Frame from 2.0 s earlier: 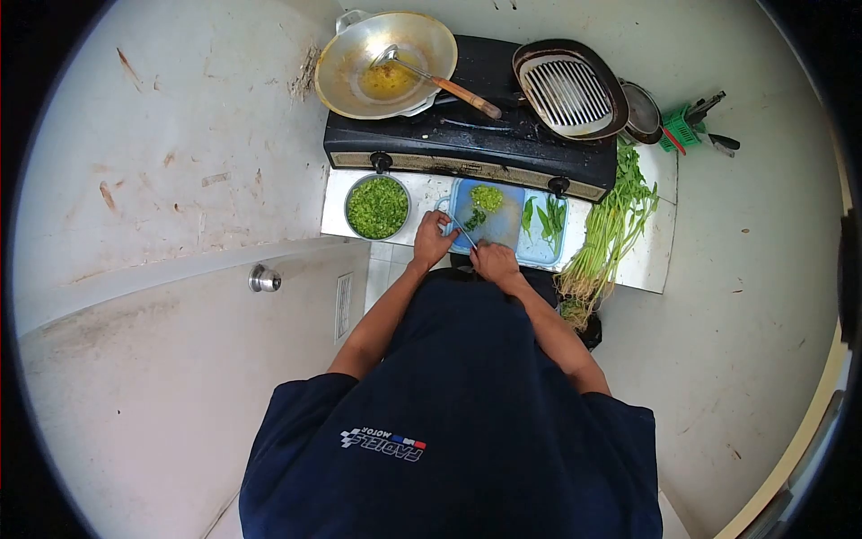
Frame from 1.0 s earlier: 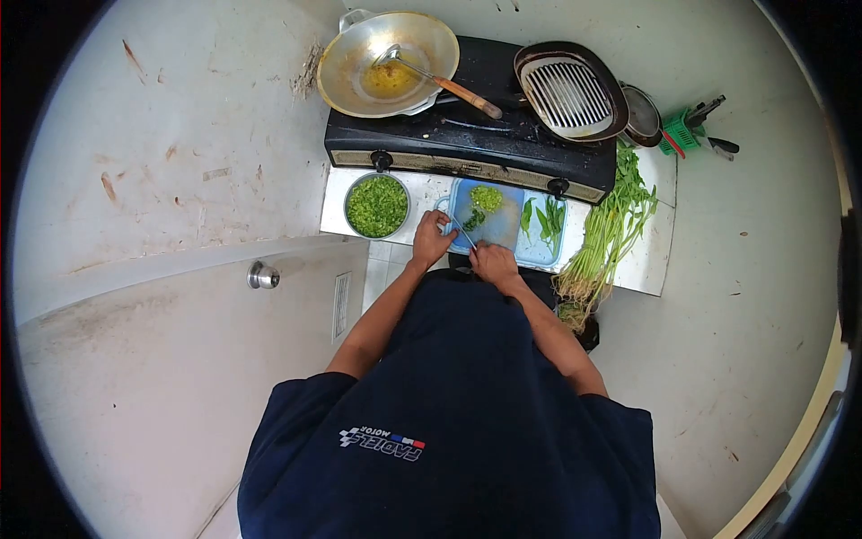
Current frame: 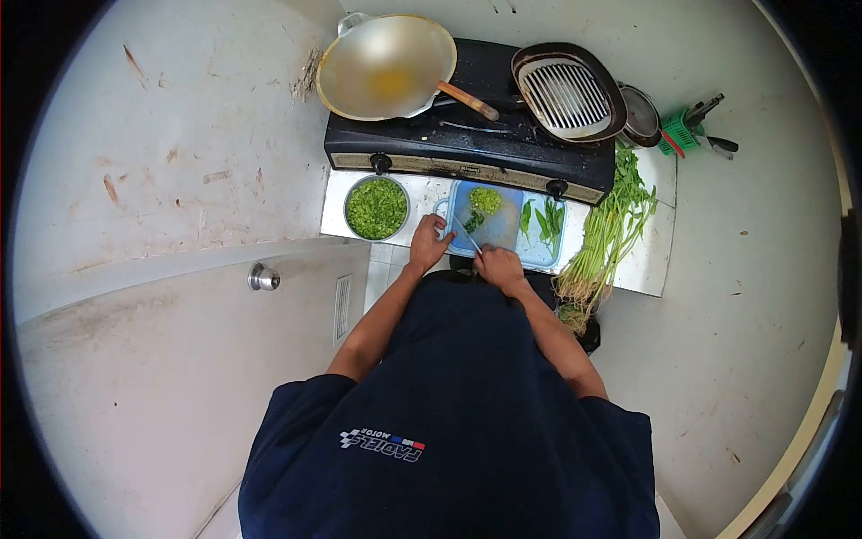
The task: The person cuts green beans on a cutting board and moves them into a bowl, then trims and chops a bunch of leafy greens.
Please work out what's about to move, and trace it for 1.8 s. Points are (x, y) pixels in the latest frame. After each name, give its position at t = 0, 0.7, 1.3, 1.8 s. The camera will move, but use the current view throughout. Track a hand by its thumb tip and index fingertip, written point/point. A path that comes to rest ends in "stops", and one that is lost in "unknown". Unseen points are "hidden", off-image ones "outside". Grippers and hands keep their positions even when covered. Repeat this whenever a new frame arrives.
small kitchen knife: (471, 240) (488, 222) (499, 234) (498, 236)
small bunch of sliced dark green leaves: (474, 222) (484, 212) stops
left hand: (454, 234)/(444, 225) (471, 234)/(472, 211) (482, 236)/(490, 218) (468, 235)/(476, 205)
right hand: (477, 255)/(488, 256) (491, 236)/(507, 237) (500, 249)/(512, 245) (505, 250)/(515, 248)

